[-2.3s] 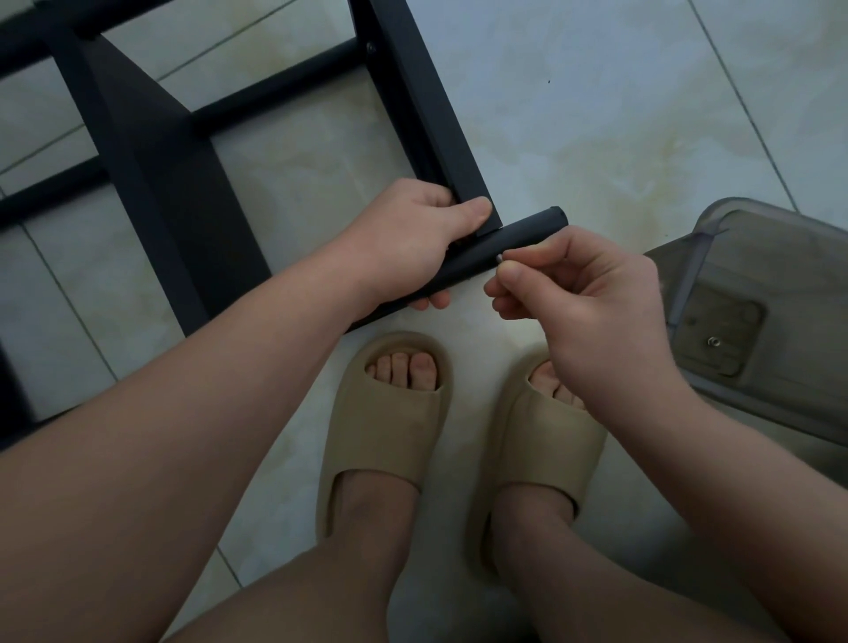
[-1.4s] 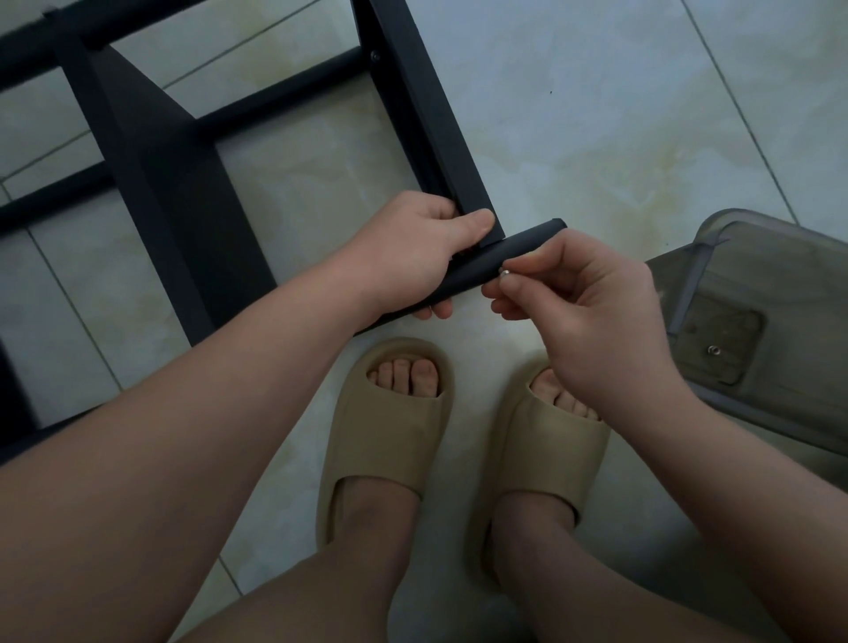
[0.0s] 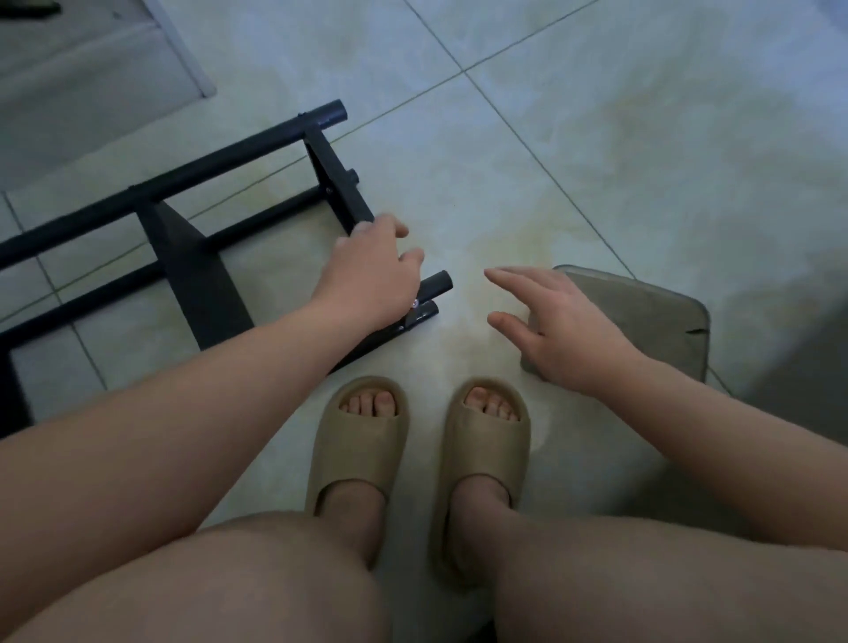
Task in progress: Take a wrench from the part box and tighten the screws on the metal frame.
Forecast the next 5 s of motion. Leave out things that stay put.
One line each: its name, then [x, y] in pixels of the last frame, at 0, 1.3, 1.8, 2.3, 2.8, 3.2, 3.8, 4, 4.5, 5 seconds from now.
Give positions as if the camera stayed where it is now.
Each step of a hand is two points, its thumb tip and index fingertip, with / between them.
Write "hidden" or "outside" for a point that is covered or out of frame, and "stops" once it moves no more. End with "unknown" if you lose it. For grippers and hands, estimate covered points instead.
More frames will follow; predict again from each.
black metal shelf frame: [199, 272] [192, 259] [192, 259] [192, 259] [192, 259] [192, 259] [192, 259] [197, 275] [226, 276] [242, 269]
small silver nut: hidden hidden hidden [635, 108] [404, 297] hidden hidden hidden hidden hidden
left hand: [413, 246]/[402, 230] [549, 337]/[538, 347] [537, 301]/[526, 317] [457, 92]/[514, 198] [427, 194]/[523, 238] [318, 214]/[369, 201] [373, 269]/[372, 276] [397, 290]/[406, 291] [420, 324]/[425, 329] [425, 337]/[423, 341]
right hand: [494, 315]/[489, 271] [598, 366]/[597, 353] [598, 321]/[602, 315] [595, 137]/[631, 119] [586, 160]/[547, 115] [489, 216]/[480, 212] [414, 291]/[408, 263] [409, 302]/[418, 286] [428, 348]/[450, 328] [425, 358]/[409, 245]

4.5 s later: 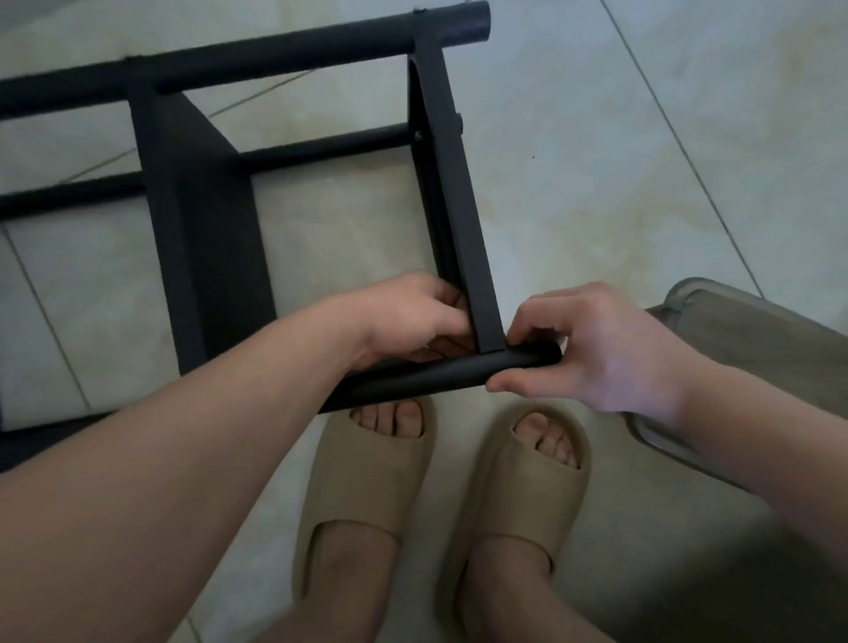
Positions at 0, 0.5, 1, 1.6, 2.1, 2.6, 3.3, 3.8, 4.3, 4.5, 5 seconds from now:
black metal shelf frame: [212, 225] [236, 217] [235, 215] stops
left hand: [474, 335]/[478, 339] [479, 355]/[472, 355] [466, 317]/[473, 313] [468, 344]/[482, 341] [471, 354]/[489, 357] [474, 352]/[482, 344] [473, 354]/[489, 350] [475, 348]/[487, 355] [470, 350]/[484, 355] [478, 343]/[488, 352] [479, 347]/[490, 355]
right hand: [490, 386]/[523, 357] [482, 400]/[480, 221] [480, 392]/[477, 215] stops

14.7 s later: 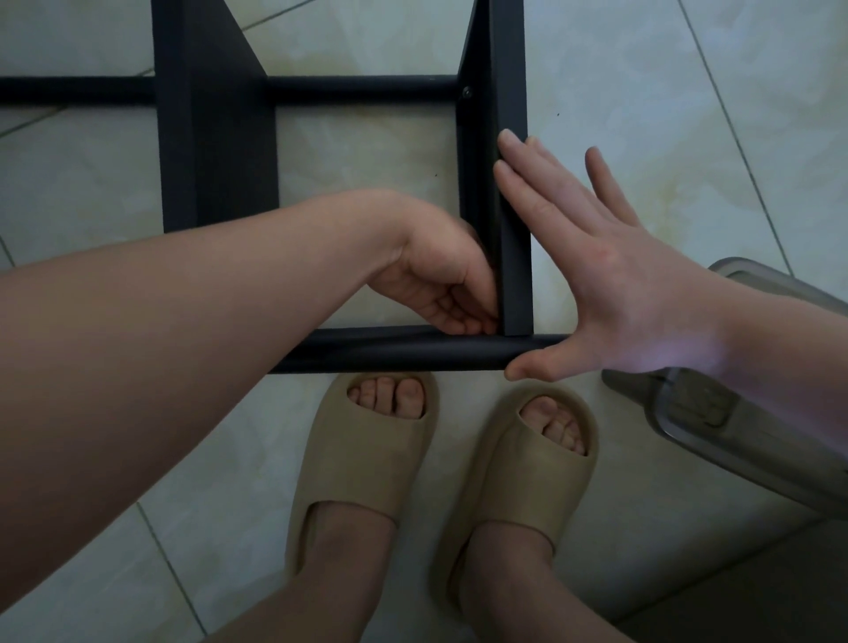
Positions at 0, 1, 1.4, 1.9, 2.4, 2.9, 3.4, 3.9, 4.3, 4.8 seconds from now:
left hand: [492, 318]/[503, 323] [483, 329]/[507, 328] [488, 328]/[503, 329] [480, 333]/[506, 328] [487, 331]/[498, 331] [482, 332]/[499, 324] [486, 332]/[495, 329] [484, 336]/[504, 323] [485, 334]/[498, 332] [486, 325]/[500, 323]

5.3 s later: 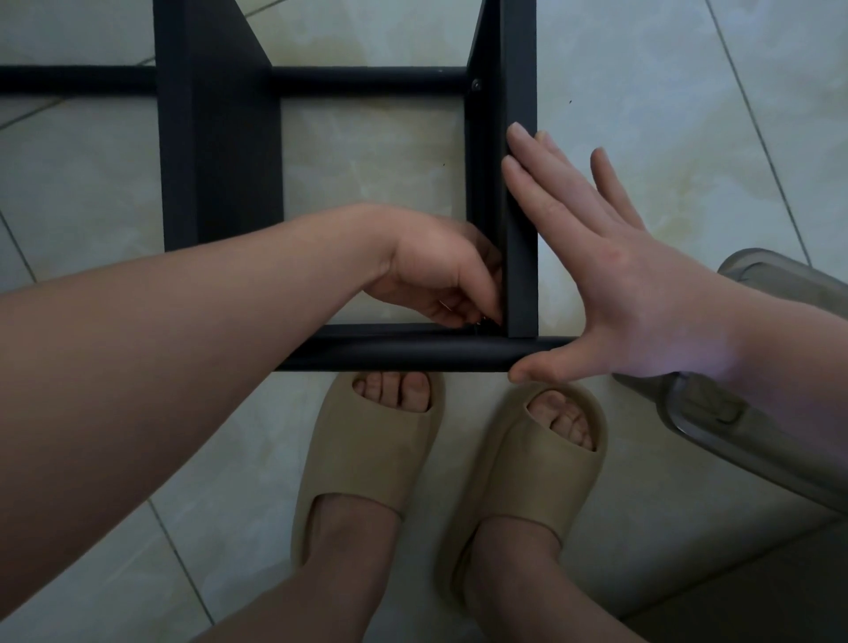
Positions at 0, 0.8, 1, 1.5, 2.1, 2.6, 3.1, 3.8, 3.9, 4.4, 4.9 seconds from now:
left hand: [492, 325]/[510, 310] [491, 328]/[505, 314] [489, 324]/[506, 312] [491, 326]/[507, 321] [494, 323]/[509, 326] [490, 328]/[502, 321] [493, 324]/[506, 325] [485, 328]/[507, 319] [484, 324]/[501, 323] [493, 325]/[509, 319] [495, 324]/[509, 328]

